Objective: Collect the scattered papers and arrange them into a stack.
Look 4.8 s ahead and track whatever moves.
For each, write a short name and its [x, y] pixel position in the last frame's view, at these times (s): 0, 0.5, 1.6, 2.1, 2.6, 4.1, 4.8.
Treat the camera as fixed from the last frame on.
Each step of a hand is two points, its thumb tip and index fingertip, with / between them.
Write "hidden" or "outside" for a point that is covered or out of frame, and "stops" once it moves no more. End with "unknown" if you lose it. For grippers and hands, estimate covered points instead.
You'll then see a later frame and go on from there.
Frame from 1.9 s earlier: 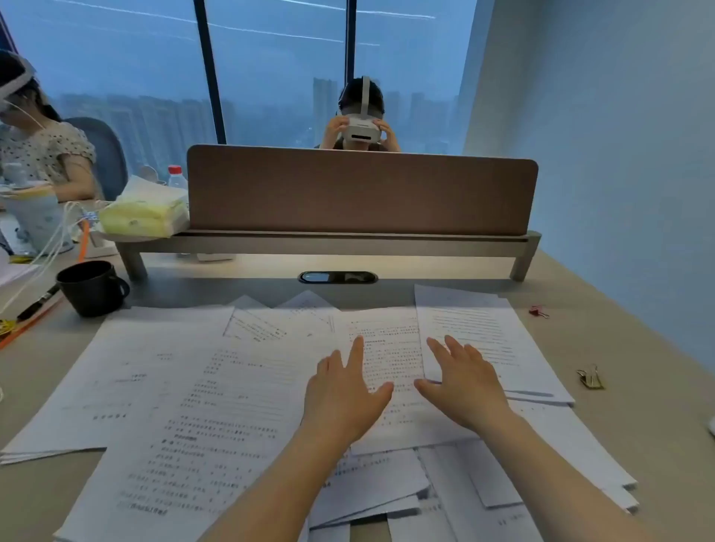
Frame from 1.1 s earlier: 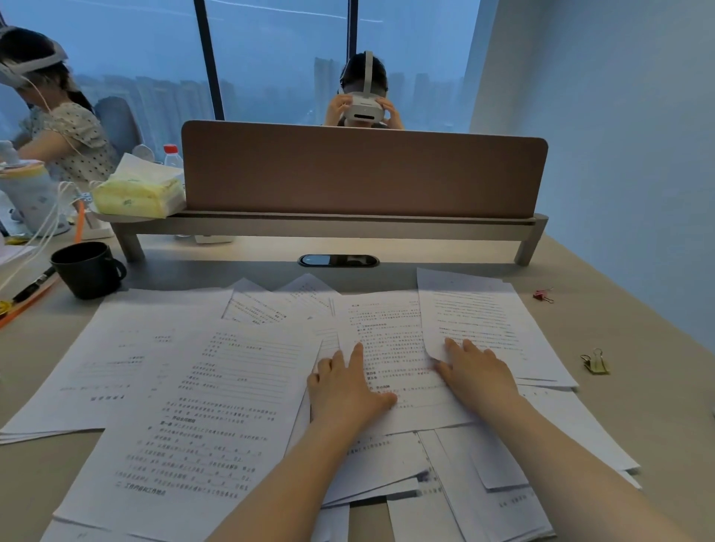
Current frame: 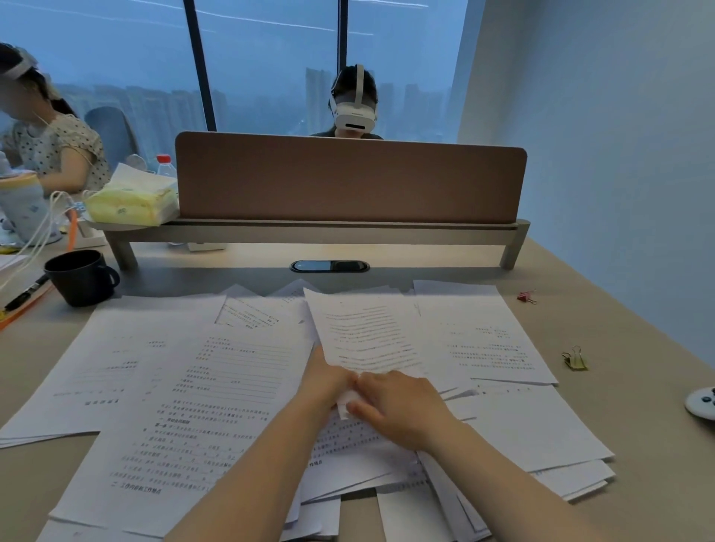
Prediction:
stack of printed papers: [374, 352] [373, 357] [368, 353] [336, 357] [321, 374] [337, 384] [331, 300]
sparsely printed sheets: [486, 335] [482, 332] [376, 351] hidden hidden hidden hidden
papers with title page: [525, 425] [525, 425] [525, 425] [525, 425] [517, 458] [307, 439] hidden
left hand: [355, 375]/[363, 355] [320, 374]/[326, 341] [334, 376]/[331, 366] [287, 384]/[290, 359] [269, 402]/[273, 371] [301, 406]/[303, 381] [283, 329]/[277, 320]
right hand: [352, 397]/[363, 394] [468, 377]/[455, 350] [359, 401]/[358, 403] [404, 425]/[434, 376] [419, 436]/[437, 412] [317, 395]/[314, 388] [393, 314]/[387, 307]

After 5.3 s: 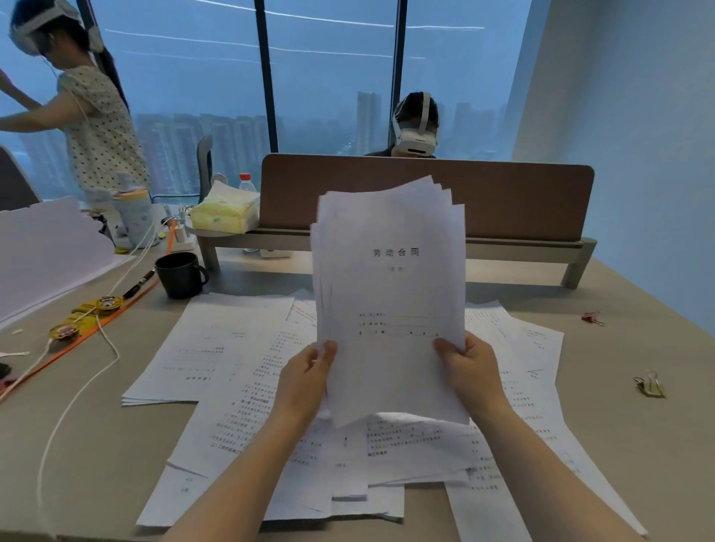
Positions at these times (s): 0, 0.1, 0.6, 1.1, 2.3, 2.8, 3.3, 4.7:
stack of printed papers: [391, 302] [402, 297] [435, 343] [451, 347] [377, 356] [374, 357] [379, 316] [406, 356]
printed form sheets: [251, 402] [251, 402] [289, 411] [311, 406] [353, 358] hidden hidden hidden
sparsely printed sheets: [201, 349] [201, 349] [201, 349] [201, 349] [201, 349] [201, 349] [201, 349] [229, 347]
left hand: [333, 341]/[338, 350] [311, 348]/[300, 340] [260, 395]/[197, 387] [264, 416]/[235, 405] [311, 366]/[305, 356] [323, 359]/[313, 342] [334, 339]/[329, 333] [258, 370]/[269, 361]
right hand: [437, 340]/[431, 338] [446, 337]/[440, 338] [471, 372]/[467, 367] [489, 380]/[486, 372] [449, 362]/[440, 364] [432, 368]/[428, 347] [411, 354]/[413, 345] [435, 378]/[435, 377]

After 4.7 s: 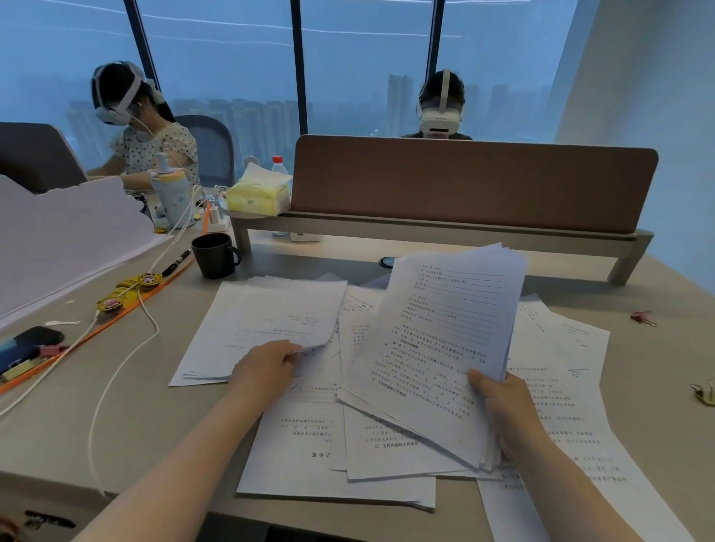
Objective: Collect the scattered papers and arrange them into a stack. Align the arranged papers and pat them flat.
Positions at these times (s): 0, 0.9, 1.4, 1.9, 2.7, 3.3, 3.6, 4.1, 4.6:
stack of printed papers: [438, 346] [438, 347] [446, 375] [413, 367] [425, 294] [427, 301] [419, 297] [338, 292] [327, 354]
sparsely printed sheets: [263, 327] [297, 279] [362, 346] [406, 363] hidden hidden hidden hidden hidden
left hand: [289, 352]/[299, 343] [277, 309]/[282, 309] [393, 364]/[405, 342] [442, 414]/[455, 401] [366, 295]/[353, 285] [379, 319]/[364, 300] [370, 321]/[370, 318] [309, 326]/[306, 326] [291, 372]/[292, 372]
right hand: [468, 370]/[467, 370] [471, 373]/[467, 369] [474, 370]/[465, 372] [462, 384]/[460, 381] [464, 336]/[462, 321] [456, 321]/[464, 309] [453, 319]/[451, 312] [461, 369]/[480, 368] [416, 412]/[448, 397]

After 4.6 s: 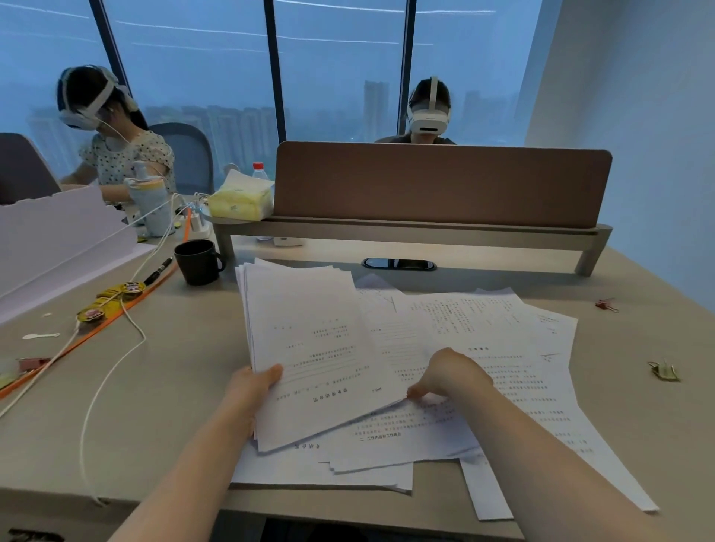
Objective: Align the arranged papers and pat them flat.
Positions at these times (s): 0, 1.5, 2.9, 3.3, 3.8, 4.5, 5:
stack of printed papers: [315, 352] [346, 345] [366, 360] [339, 347] [341, 351] [348, 344] [364, 348]
densely printed sheets: [525, 413] [519, 359] [379, 351] hidden hidden hidden hidden
printed paper bundle: [492, 324] [492, 324] [492, 324] [492, 339] [473, 323] [505, 352] [520, 361]
left hand: [281, 371]/[282, 371] [316, 362]/[315, 360] [329, 380]/[331, 356] [304, 367]/[303, 345] [302, 371]/[300, 349] [313, 364]/[307, 343] [329, 368]/[328, 345]
right hand: [403, 402]/[432, 386] [544, 342]/[552, 350] [412, 345]/[408, 340] [432, 358]/[433, 331] [428, 369]/[425, 353] [521, 352]/[497, 354] [514, 407]/[505, 374]

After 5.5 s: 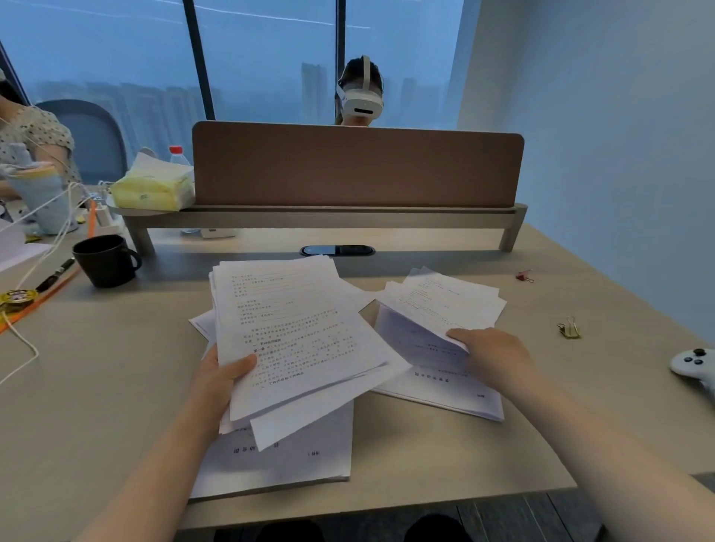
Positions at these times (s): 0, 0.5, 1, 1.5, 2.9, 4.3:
stack of printed papers: [296, 338] [290, 334] [289, 335] [291, 337] [304, 361] [377, 281]
printed paper bundle: [441, 335] [428, 345] [437, 333] [441, 334] [309, 353] hidden
left hand: [258, 360]/[254, 336] [254, 359]/[247, 336] [255, 361]/[247, 336] [256, 362]/[248, 336] [235, 341]/[252, 352] [331, 325]/[339, 315]
right hand: [475, 348]/[447, 329] [459, 408]/[450, 384] [469, 387]/[452, 368] [475, 386]/[462, 369] [400, 391]/[366, 370] [412, 313]/[413, 306]

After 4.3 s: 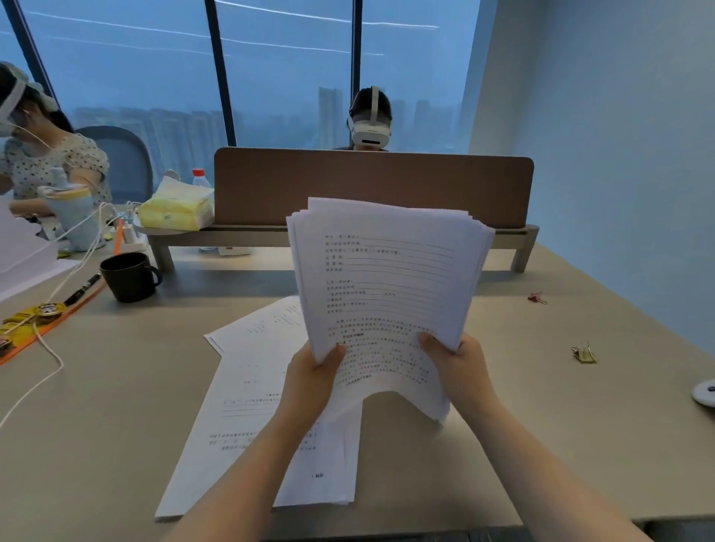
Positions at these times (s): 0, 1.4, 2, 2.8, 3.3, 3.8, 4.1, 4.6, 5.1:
stack of printed papers: [385, 302] [440, 365] [440, 367] [429, 377] [399, 385] [403, 393] [422, 383] stops
printed contract sheets: [263, 419] [292, 423] [296, 417] [300, 354] [391, 383] hidden hidden hidden hidden
printed form pages: [263, 327] [263, 327] [263, 327] [263, 327] [263, 327] [263, 327] [319, 322] [305, 314] [395, 299]
left hand: [340, 344]/[348, 335] [257, 400]/[241, 387] [261, 400]/[252, 390] [262, 351]/[258, 343] [344, 369]/[339, 361] [337, 347]/[329, 342] [301, 377]/[286, 341] [267, 359]/[271, 351] [332, 338]/[331, 339]
right hand: [420, 334]/[420, 327] [470, 381]/[469, 373] [469, 380]/[469, 375] [458, 384]/[454, 371] [453, 369]/[446, 373] [447, 389]/[443, 379] [463, 381]/[460, 373] stops

